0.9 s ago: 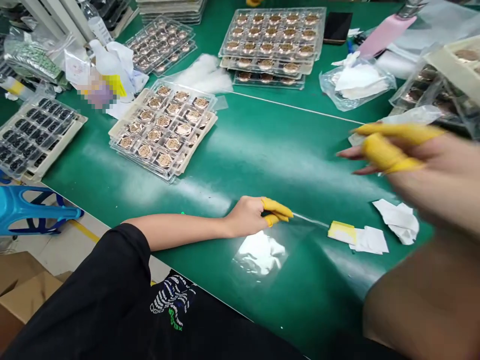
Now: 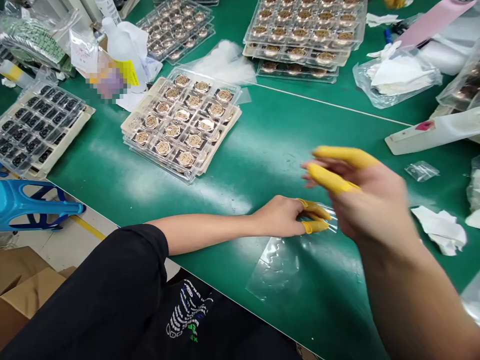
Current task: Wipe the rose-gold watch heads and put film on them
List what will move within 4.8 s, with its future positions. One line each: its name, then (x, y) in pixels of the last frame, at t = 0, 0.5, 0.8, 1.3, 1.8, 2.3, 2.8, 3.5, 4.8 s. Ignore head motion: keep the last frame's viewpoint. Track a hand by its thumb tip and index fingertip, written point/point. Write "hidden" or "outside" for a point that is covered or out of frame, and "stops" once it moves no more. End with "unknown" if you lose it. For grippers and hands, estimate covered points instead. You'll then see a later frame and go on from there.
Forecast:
clear plastic tray of watch heads: (182, 120) (182, 120) (177, 117) (292, 138) (300, 150) stops
rose-gold watch head: hidden hidden hidden (372, 144) (362, 191) (362, 191) (359, 190) (368, 208) (349, 206)
rose-gold watch head: hidden hidden hidden (329, 148) (317, 180) stops
small white wiping cloth: (407, 246) (407, 246) (407, 246) (407, 246) (407, 246) (407, 246) (407, 246) (407, 246) (394, 232)
right hand: (292, 171)/(302, 155) (213, 119)/(217, 116) (207, 117)/(213, 111) (316, 163)/(321, 155) (316, 200)/(313, 198) (426, 248)/(429, 253) (345, 191)/(350, 189) (347, 204)/(343, 200) (398, 237)/(397, 234)

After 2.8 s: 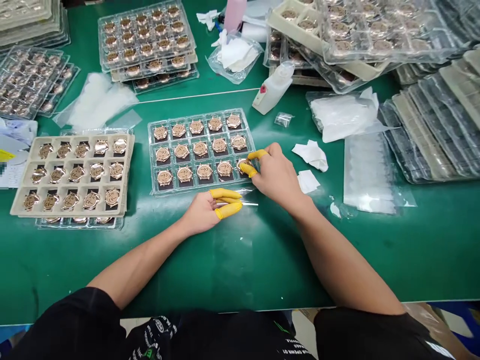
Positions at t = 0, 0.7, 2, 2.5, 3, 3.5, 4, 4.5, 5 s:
rose-gold watch head: (244, 167) (241, 187) (235, 189) (233, 189) (231, 189) (228, 184) stops
small white wiping cloth: (307, 181) (307, 181) (288, 179) (290, 181) (305, 143) (307, 53) (300, 48) (251, 192) (254, 192)
left hand: (244, 209)/(242, 199) (238, 207)/(236, 184) (236, 206)/(236, 185) (236, 206)/(236, 184) (235, 206)/(236, 185) (234, 201)/(235, 182) stops
right hand: (244, 166)/(248, 163) (231, 190)/(239, 179) (287, 185)/(287, 182) (285, 175)/(289, 174) (289, 134)/(300, 135) (287, 70)/(297, 62) (282, 55)/(297, 54) (237, 188)/(230, 188) (237, 187)/(235, 186)

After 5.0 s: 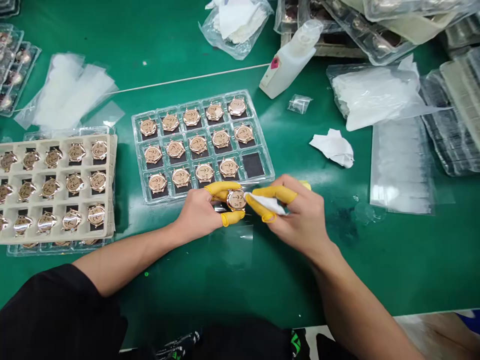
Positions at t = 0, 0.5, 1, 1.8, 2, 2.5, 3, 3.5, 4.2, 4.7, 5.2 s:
rose-gold watch head: (236, 200) (238, 203) (246, 215) (240, 207) (238, 201) stops
small white wiping cloth: (267, 204) (283, 189) (270, 188) (275, 192) stops
left hand: (242, 217)/(241, 188) (244, 217)/(243, 193) (248, 224)/(256, 207) (244, 222)/(245, 198) (244, 217)/(243, 191) stops
right hand: (245, 199)/(243, 199) (263, 186)/(267, 175) (264, 201)/(261, 199) (284, 192)/(285, 195) (266, 200)/(268, 200) (248, 207)/(251, 205) (245, 206)/(248, 202) stops

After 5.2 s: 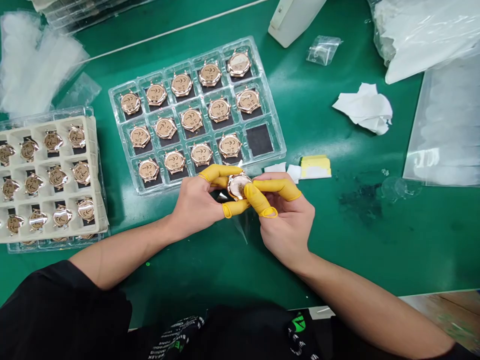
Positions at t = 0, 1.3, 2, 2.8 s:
yellow and white scraper card: (316, 167) (324, 157) (246, 199) (332, 150)
left hand: (249, 206)/(243, 174) (245, 204)/(242, 175) (239, 207)/(242, 180) (245, 205)/(245, 175)
right hand: (247, 192)/(252, 188) (309, 165)/(321, 153) (256, 200)/(248, 209) (318, 156)/(331, 136)

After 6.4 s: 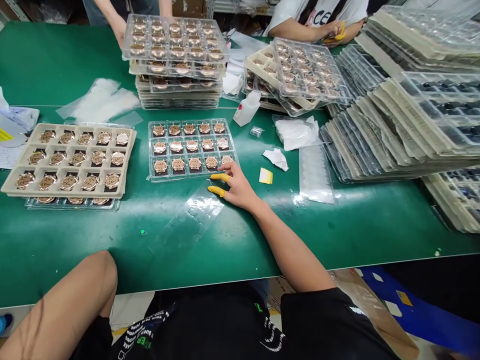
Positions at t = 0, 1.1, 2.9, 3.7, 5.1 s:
rose-gold watch head: (211, 162) (211, 162) (211, 162) (223, 177) (219, 193)
empty clear film backing sheet: (197, 212) (208, 207) hidden hidden hidden
right hand: (210, 189)/(210, 179) (221, 202)/(220, 186) unknown

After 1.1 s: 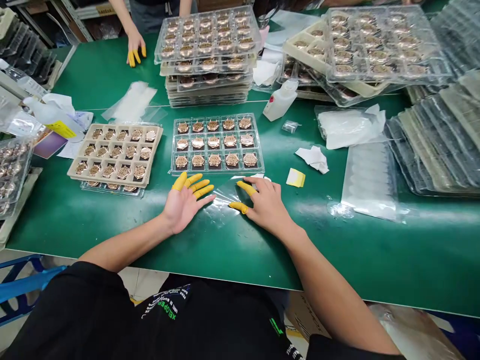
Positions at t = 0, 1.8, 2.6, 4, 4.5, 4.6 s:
rose-gold watch head: (232, 160) (232, 160) (239, 174) (234, 190) stops
clear sheet of round films: hidden hidden (365, 186) hidden (231, 235) (231, 235)
left hand: (185, 170)/(200, 176) (232, 157)/(221, 154) (251, 172)/(243, 166) (238, 207)/(236, 184) (237, 203)/(239, 182) (238, 200)/(238, 179)

